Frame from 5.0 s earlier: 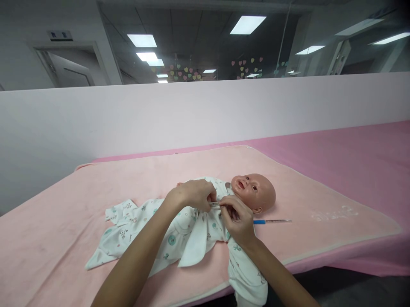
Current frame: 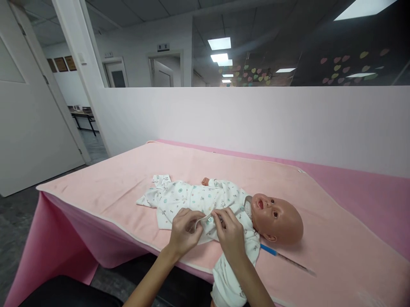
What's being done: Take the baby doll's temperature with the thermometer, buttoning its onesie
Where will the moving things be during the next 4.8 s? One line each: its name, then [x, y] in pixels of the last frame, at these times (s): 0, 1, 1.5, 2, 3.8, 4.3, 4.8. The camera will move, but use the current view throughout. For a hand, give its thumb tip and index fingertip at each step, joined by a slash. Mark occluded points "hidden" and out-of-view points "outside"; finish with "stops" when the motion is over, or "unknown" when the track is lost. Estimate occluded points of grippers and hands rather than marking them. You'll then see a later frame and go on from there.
white patterned baby onesie: [201, 209] [194, 188] [196, 192] [196, 193] [179, 215] stops
right hand: [216, 215]/[212, 217] [216, 213]/[213, 211] [214, 215]/[210, 214] [212, 215]/[208, 212] [299, 282]/[304, 268] [298, 287]/[304, 273] [309, 290]/[324, 278]

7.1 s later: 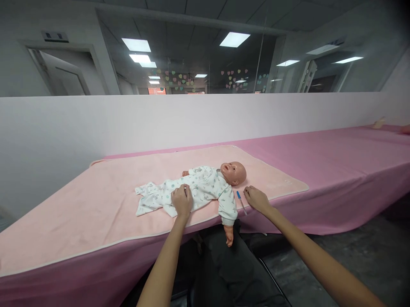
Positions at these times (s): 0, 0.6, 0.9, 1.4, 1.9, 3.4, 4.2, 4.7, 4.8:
glass thermometer with blue end: [242, 202] [244, 188] [243, 184] [236, 173] [235, 159] [240, 163] [233, 157] [241, 162] [244, 172]
right hand: [246, 192]/[246, 194] [251, 186]/[251, 190] [245, 166]/[253, 175] [240, 161]/[250, 167] [239, 157]/[248, 166] [236, 153]/[246, 161] [236, 148]/[244, 158] [243, 156]/[251, 165] [246, 165]/[255, 174]

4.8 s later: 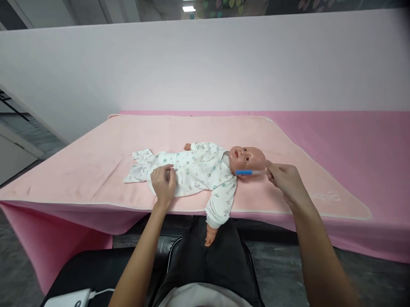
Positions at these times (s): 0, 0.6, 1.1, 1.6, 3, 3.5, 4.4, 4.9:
glass thermometer with blue end: [254, 172] [251, 190] stops
left hand: [173, 171]/[174, 169] [221, 163]/[222, 160] [214, 164]/[216, 165] [215, 167]/[219, 167] [215, 169]/[217, 165] [213, 168]/[216, 165] [203, 169]/[203, 167] [200, 171]/[202, 170]
right hand: [264, 162]/[273, 179] [266, 173]/[267, 178] [220, 165]/[215, 161] [221, 167]/[216, 166] [220, 167]/[215, 170] [219, 168]/[216, 165] [212, 168]/[209, 160] [205, 169]/[201, 167]

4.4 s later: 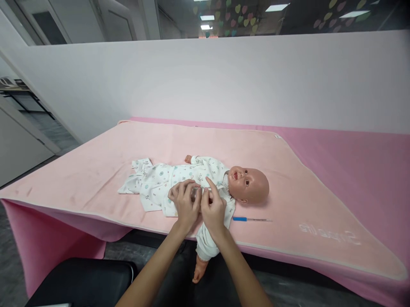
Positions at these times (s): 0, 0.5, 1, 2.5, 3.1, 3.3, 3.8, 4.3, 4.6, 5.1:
white patterned baby onesie: [186, 182] [185, 183] [185, 184] [186, 185] [187, 185] [186, 186] [185, 186] [185, 187] [186, 188] [186, 191]
left hand: [199, 190]/[200, 187] [196, 191]/[199, 190] [193, 192]/[197, 191] [181, 194]/[184, 190] [180, 193]/[179, 193] [181, 194]/[183, 192] [178, 195]/[182, 198] [179, 196]/[184, 191] [180, 197]/[184, 192] [181, 208]/[184, 204]
right hand: [208, 191]/[207, 180] [201, 191]/[198, 187] [199, 192]/[196, 189] [188, 196]/[184, 185] [187, 193]/[182, 190] [186, 194]/[182, 191] [187, 196]/[182, 192] [186, 196]/[182, 193] [187, 197]/[183, 195] [186, 197]/[182, 198]

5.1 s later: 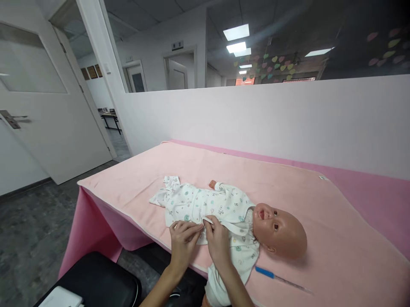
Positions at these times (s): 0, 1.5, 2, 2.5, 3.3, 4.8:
left hand: [201, 229]/[205, 227] [228, 220]/[229, 217] [222, 192]/[224, 202] [229, 183]/[224, 189] [193, 190]/[201, 193] [234, 183]/[230, 190]
right hand: [207, 219]/[203, 220] [297, 276]/[294, 266] unknown

